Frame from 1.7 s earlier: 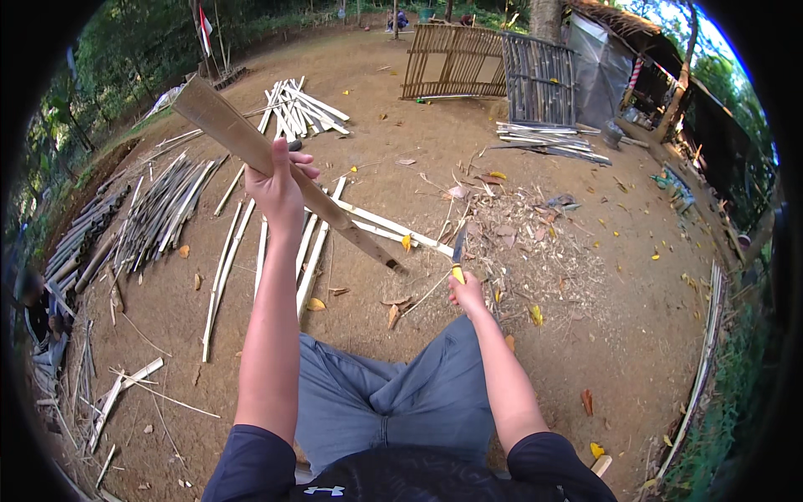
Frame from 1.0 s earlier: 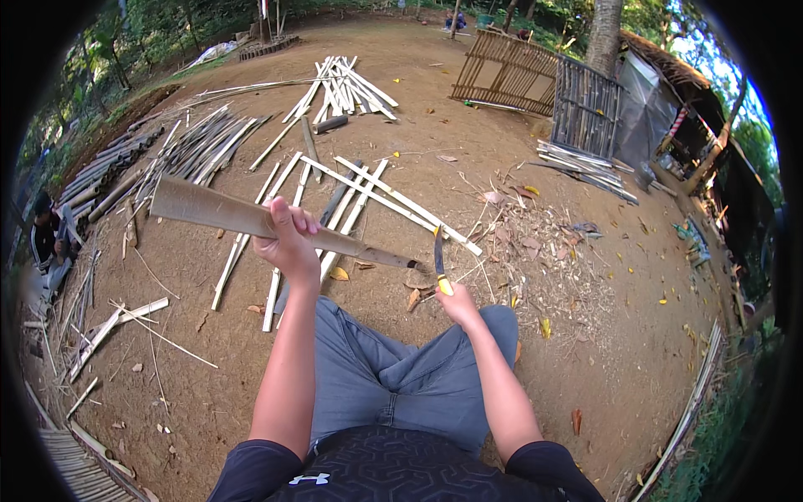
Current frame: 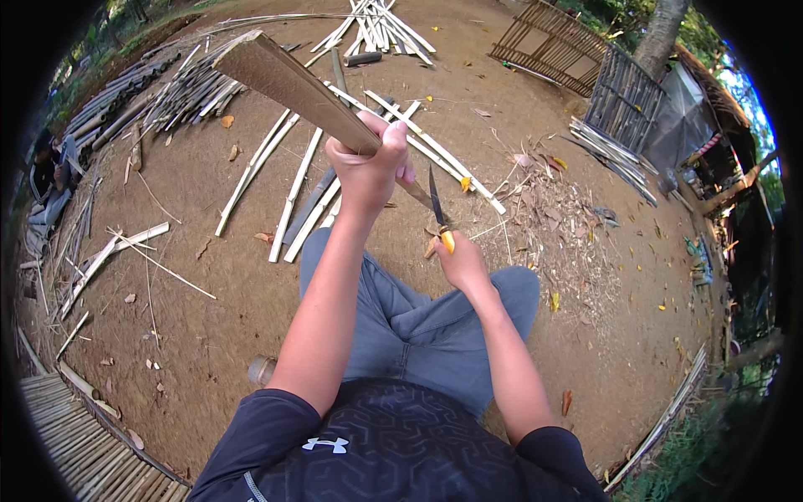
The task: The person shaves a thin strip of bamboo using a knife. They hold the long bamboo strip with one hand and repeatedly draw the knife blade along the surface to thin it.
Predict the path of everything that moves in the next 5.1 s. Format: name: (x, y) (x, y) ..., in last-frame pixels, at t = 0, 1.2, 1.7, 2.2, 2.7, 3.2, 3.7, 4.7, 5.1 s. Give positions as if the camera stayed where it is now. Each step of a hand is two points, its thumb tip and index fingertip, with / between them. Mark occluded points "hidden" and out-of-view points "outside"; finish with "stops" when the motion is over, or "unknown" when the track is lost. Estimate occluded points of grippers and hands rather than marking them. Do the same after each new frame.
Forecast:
long brown bamboo strip: (364, 141) (385, 125) (381, 129) (401, 119) (378, 111) (366, 122) (368, 130) (324, 168) (328, 163)
yellow-handled knife: (439, 215) (439, 203) (437, 203) (440, 201) (436, 203) (427, 195) (438, 212) (472, 224) (468, 225)
left hand: (398, 122)/(387, 147) (415, 104)/(404, 128) (413, 111)/(402, 133) (433, 102)/(420, 123) (407, 95)/(397, 116) (394, 100)/(382, 122) (391, 105)/(386, 128) (262, 123)/(266, 141) (270, 118)/(275, 135)
right hand: (437, 243)/(449, 243) (432, 228)/(441, 229) (431, 234)/(441, 233) (433, 234)/(444, 231) (427, 228)/(436, 229) (427, 224)/(436, 223) (428, 235)/(436, 233) (466, 243)/(470, 245) (464, 245)/(468, 245)

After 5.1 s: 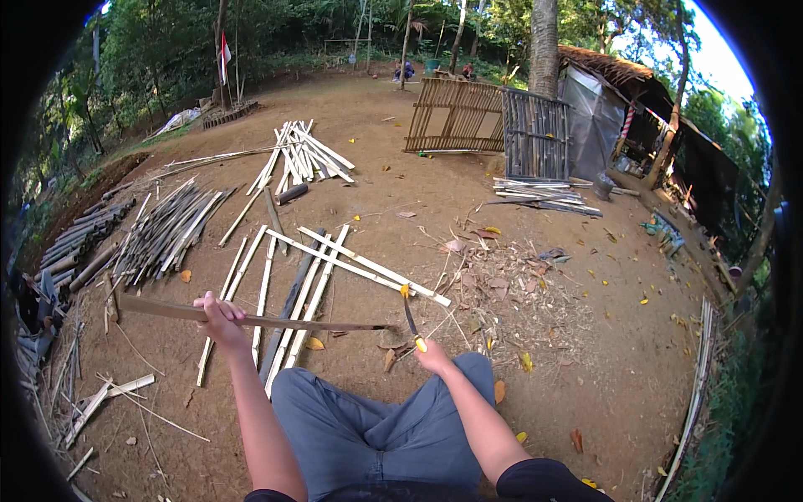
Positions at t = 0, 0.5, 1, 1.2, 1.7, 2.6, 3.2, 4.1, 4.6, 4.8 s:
long brown bamboo strip: (261, 321) (277, 306) (263, 304) (265, 298) (265, 294) (254, 299) (282, 314) (312, 335) stops
yellow-handled knife: (414, 330) (407, 329) (365, 324) (357, 324) (369, 334) (353, 329) (416, 336) (423, 338) (422, 341) (417, 340)
left hand: (208, 292)/(215, 306) (244, 267)/(246, 286) (268, 276)/(270, 296) (270, 273)/(273, 292) (268, 268)/(272, 287) (257, 272)/(258, 291) (240, 273)/(245, 290) (277, 293)/(283, 315) stops
right hand: (415, 349)/(420, 347) (407, 349)/(411, 346) (373, 346)/(380, 338) (372, 351)/(378, 342) (372, 360)/(379, 351) (365, 358)/(370, 349) (409, 358)/(414, 358) (417, 359)/(421, 359) (414, 362)/(418, 361) (408, 364)/(412, 363)

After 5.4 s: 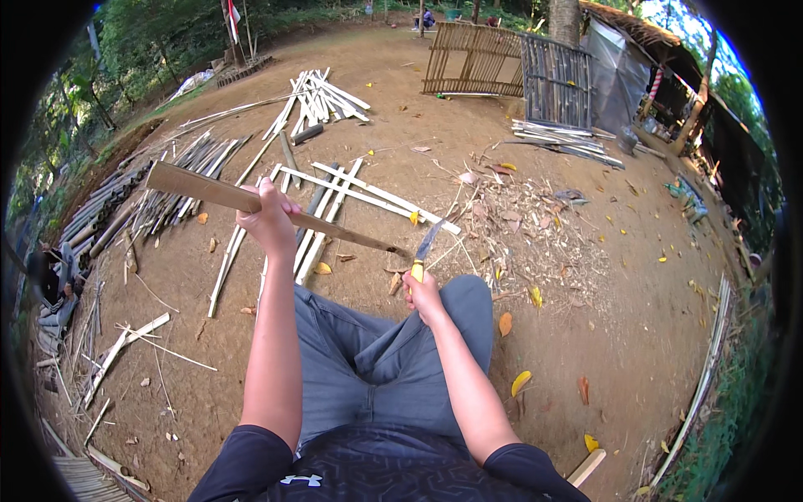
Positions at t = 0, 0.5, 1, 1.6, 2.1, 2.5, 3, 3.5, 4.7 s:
long brown bamboo strip: (299, 218) (293, 181) (283, 172) (303, 160) (320, 147) (328, 133) (331, 126) (323, 130) (287, 150)
yellow-handled knife: (422, 255) (416, 259) (385, 224) (362, 215) (372, 199) (380, 201) (394, 223) (390, 212) (383, 234)
left hand: (266, 179)/(266, 197) (266, 139)/(264, 158) (260, 127)/(261, 144) (287, 113)/(284, 131) (312, 94)/(306, 111) (329, 86)/(324, 100) (342, 82)/(335, 94) (333, 76)/(329, 88) (270, 107)/(268, 123)
right hand: (406, 276)/(407, 276) (403, 280)/(405, 282) (385, 248)/(390, 247) (369, 241)/(376, 236) (380, 227)/(383, 220) (387, 230)/(392, 226) (391, 247)/(398, 245) (387, 237)/(394, 236) (380, 256)/(385, 255)

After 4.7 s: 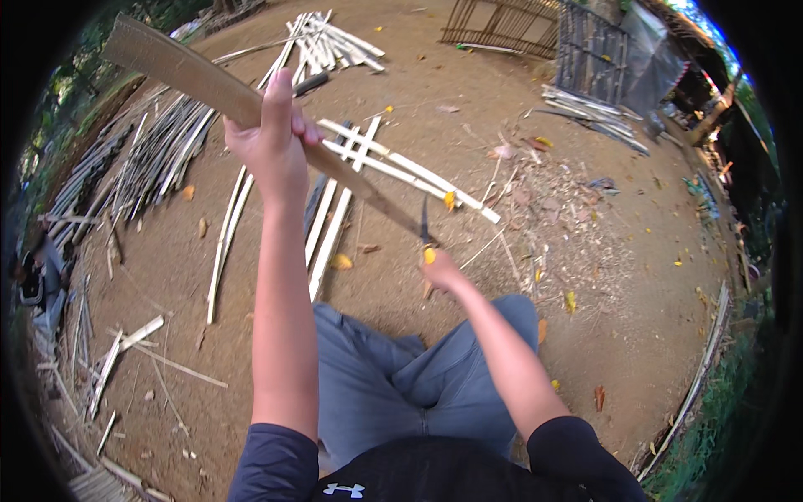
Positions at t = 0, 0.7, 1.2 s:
long brown bamboo strip: (320, 157) (297, 195) (287, 198)
yellow-handled knife: (425, 235) (418, 239) (404, 237)
left hand: (284, 74)/(280, 104) (224, 132)/(228, 170) (207, 143)/(212, 177)

